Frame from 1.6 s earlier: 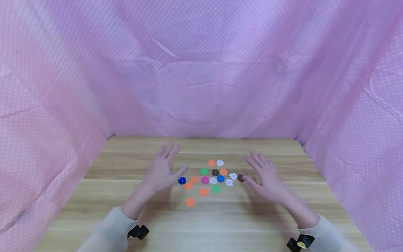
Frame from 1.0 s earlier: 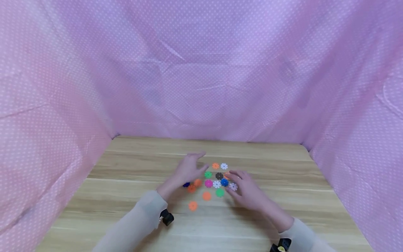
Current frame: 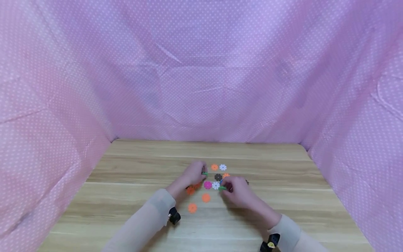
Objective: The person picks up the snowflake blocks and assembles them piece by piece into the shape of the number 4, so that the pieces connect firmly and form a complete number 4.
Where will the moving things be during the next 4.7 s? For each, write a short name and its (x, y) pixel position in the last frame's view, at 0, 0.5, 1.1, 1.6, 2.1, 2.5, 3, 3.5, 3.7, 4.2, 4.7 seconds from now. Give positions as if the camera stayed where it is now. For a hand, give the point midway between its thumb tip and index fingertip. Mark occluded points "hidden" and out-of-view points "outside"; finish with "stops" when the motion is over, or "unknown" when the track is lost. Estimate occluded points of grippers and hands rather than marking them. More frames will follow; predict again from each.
green snowflake block: (205, 174) (208, 160) (216, 160) (215, 161) (215, 160) (215, 159) (209, 156) stops
green snowflake block: (223, 188) (229, 166) (222, 159) (220, 161) (220, 160) (220, 159) (216, 155) stops
brown snowflake block: (245, 184) (245, 184) (245, 184) (245, 184) (245, 184) (245, 184) (245, 184) (245, 184) (245, 183) (244, 182) (245, 175)
left hand: (205, 177) (208, 163) (214, 163) (214, 163) (215, 163) (216, 163) (208, 158) stops
right hand: (220, 192) (229, 166) (223, 159) (221, 160) (220, 159) (220, 159) (236, 160) (242, 178) (242, 183) (242, 184) (243, 178)

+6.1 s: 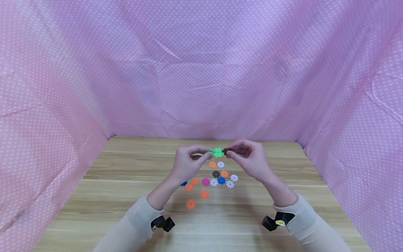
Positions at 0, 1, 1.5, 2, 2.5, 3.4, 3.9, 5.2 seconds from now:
white snowflake block: (234, 178) (234, 178) (234, 178) (234, 178) (234, 178) (238, 179) (239, 158) (233, 153)
right hand: (227, 153) (230, 157) (236, 169) (236, 172) (235, 176) (235, 180) (239, 157) (234, 152)

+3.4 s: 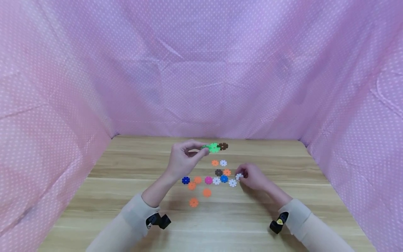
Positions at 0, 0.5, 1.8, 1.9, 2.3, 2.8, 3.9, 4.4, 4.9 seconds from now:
white snowflake block: (239, 176) (241, 156) (234, 150) (234, 150) (235, 151) (235, 148) (230, 146) (232, 150) (233, 150)
right hand: (237, 178) (241, 155) (235, 149) (235, 150) (235, 150) (236, 145) (232, 184) (231, 189) (235, 184)

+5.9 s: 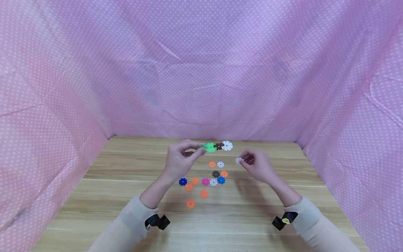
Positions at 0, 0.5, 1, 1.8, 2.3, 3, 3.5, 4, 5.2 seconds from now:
pale pink snowflake block: (239, 161) (242, 145) (239, 148) (242, 151) (244, 148) (237, 143) (238, 143) (238, 143) (233, 141)
bright blue snowflake block: (221, 181) (221, 181) (221, 181) (221, 181) (221, 181) (221, 181) (221, 181) (223, 184) (239, 151)
right hand: (239, 163) (242, 146) (239, 148) (239, 152) (238, 150) (225, 167) (222, 181) (221, 187) (239, 152)

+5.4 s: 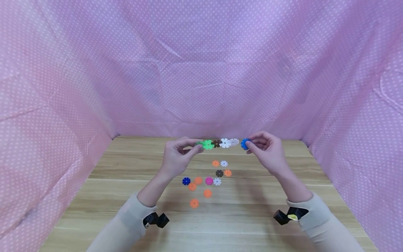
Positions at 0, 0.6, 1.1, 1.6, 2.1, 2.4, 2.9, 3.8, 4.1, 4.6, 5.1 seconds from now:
orange snowflake block: (228, 173) (228, 173) (228, 173) (228, 173) (228, 173) (228, 173) (228, 173) (227, 173) (230, 173) (234, 174) (239, 167)
left hand: (200, 146) (202, 149) (204, 152) (205, 153) (206, 149) (203, 147) (198, 145) stops
right hand: (246, 143) (245, 143) (244, 146) (244, 144) (245, 141) (246, 138) (233, 162) (225, 175) (227, 176) (230, 177) (235, 169)

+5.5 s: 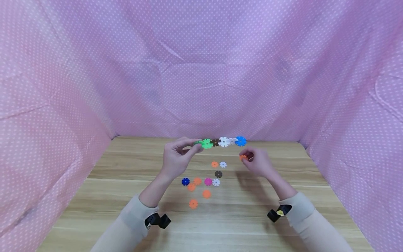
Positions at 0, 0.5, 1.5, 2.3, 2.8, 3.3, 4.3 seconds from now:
green snowflake block: (200, 143) (200, 143) (199, 141) (198, 141) (194, 150) (194, 150) (198, 146)
green snowflake block: (207, 143) (207, 143) (206, 142) (206, 143) (201, 151) (200, 151) (205, 145)
brown snowflake block: (215, 142) (215, 142) (214, 142) (214, 142) (210, 148) (209, 149) (212, 142)
white snowflake block: (224, 141) (224, 141) (222, 141) (223, 142) (218, 148) (218, 149) (221, 139)
pale pink snowflake block: (232, 141) (232, 140) (230, 141) (231, 140) (227, 146) (226, 148) (228, 136)
bright blue snowflake block: (241, 141) (241, 141) (238, 141) (238, 141) (235, 145) (235, 149) (236, 133)
orange snowflake block: (243, 157) (248, 146) (245, 138) (244, 136) (243, 142) (241, 144) (240, 126)
left hand: (198, 145) (199, 144) (198, 144) (200, 142) (214, 151) (214, 152) (200, 150)
right hand: (241, 159) (245, 146) (246, 142) (245, 140) (241, 146) (241, 149) (241, 129)

